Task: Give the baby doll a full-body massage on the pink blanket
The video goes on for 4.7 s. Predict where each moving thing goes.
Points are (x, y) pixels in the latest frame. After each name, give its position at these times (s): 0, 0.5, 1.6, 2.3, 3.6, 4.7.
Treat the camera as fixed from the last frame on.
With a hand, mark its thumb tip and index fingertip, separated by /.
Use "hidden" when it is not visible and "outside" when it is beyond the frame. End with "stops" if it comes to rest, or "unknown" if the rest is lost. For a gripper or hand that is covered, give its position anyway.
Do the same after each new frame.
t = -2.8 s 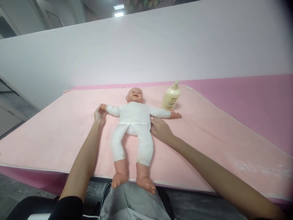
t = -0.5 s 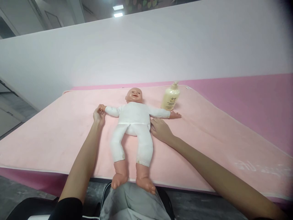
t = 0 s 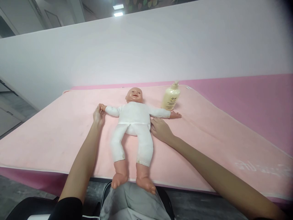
right hand: (152, 125)/(149, 125) (152, 125)/(150, 125) (152, 125)/(150, 125) (152, 125)/(150, 125) (161, 112)/(164, 109) unknown

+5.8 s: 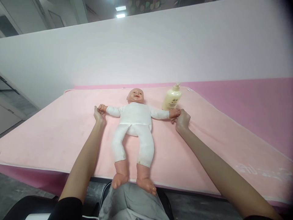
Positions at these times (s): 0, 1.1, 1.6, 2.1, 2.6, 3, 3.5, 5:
left hand: (95, 107)/(101, 105) (101, 107)/(103, 106) (98, 106)/(101, 106) (100, 107)/(102, 106) (102, 106)/(104, 106) (101, 105)/(103, 105) (104, 104)/(104, 107) (97, 105)/(103, 105)
right hand: (180, 110)/(176, 110) (176, 108)/(174, 110) (179, 107)/(174, 110) (180, 107)/(174, 109) (176, 111)/(175, 110) (173, 111)/(175, 108) stops

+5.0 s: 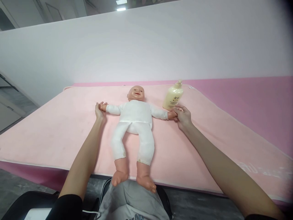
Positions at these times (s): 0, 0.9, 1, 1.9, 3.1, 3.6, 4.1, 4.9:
left hand: (97, 102)/(103, 103) (101, 103)/(100, 102) (102, 103)/(102, 101) (100, 101)/(103, 106) (103, 103)/(103, 105) (105, 104)/(104, 107) (98, 102)/(103, 105) (104, 102)/(104, 105)

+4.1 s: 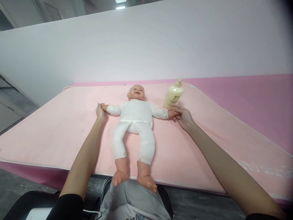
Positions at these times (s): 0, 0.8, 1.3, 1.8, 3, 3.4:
left hand: (98, 102)/(103, 105) (104, 102)/(104, 105) (99, 101)/(103, 106) (100, 101)/(103, 105) (102, 102)/(103, 105) (102, 106)/(103, 104)
right hand: (174, 110)/(172, 106) (177, 104)/(173, 106) (173, 109)/(172, 106) (173, 106)/(172, 106) (173, 106)/(174, 106) (172, 109)/(172, 105)

